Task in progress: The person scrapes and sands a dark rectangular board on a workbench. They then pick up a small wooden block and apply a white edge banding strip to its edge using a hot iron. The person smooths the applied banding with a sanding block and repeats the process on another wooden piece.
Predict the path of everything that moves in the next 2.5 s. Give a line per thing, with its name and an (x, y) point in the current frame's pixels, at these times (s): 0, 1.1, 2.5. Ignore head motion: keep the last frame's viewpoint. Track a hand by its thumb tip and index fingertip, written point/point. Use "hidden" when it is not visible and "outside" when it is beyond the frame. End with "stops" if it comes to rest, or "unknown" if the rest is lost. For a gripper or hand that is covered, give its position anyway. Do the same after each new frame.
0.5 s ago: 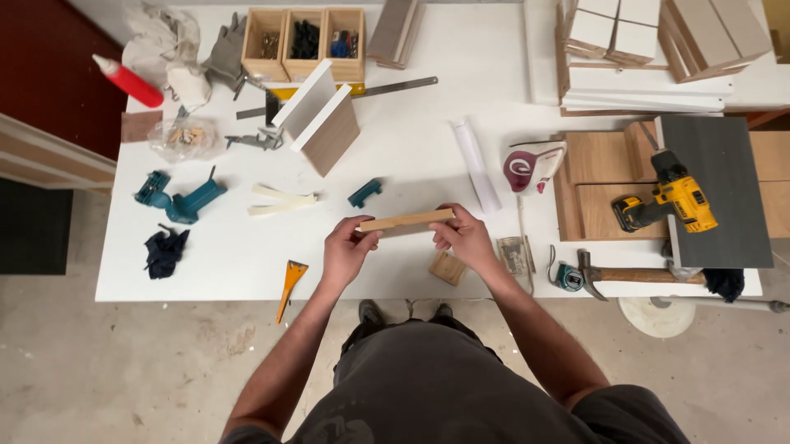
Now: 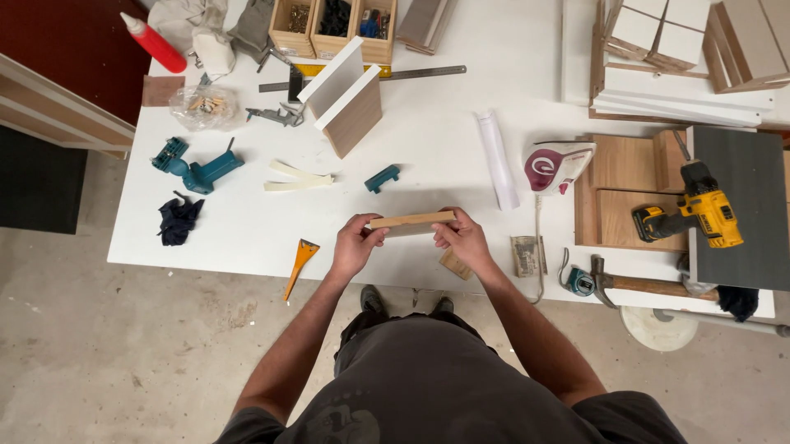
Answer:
white edge banding strip: (298, 185) (292, 180) (414, 218)
left hand: (385, 229)/(380, 218) (273, 206)/(274, 206) (371, 226)/(372, 218)
right hand: (435, 225)/(438, 213) (436, 228)/(440, 205) (455, 215)/(451, 210)

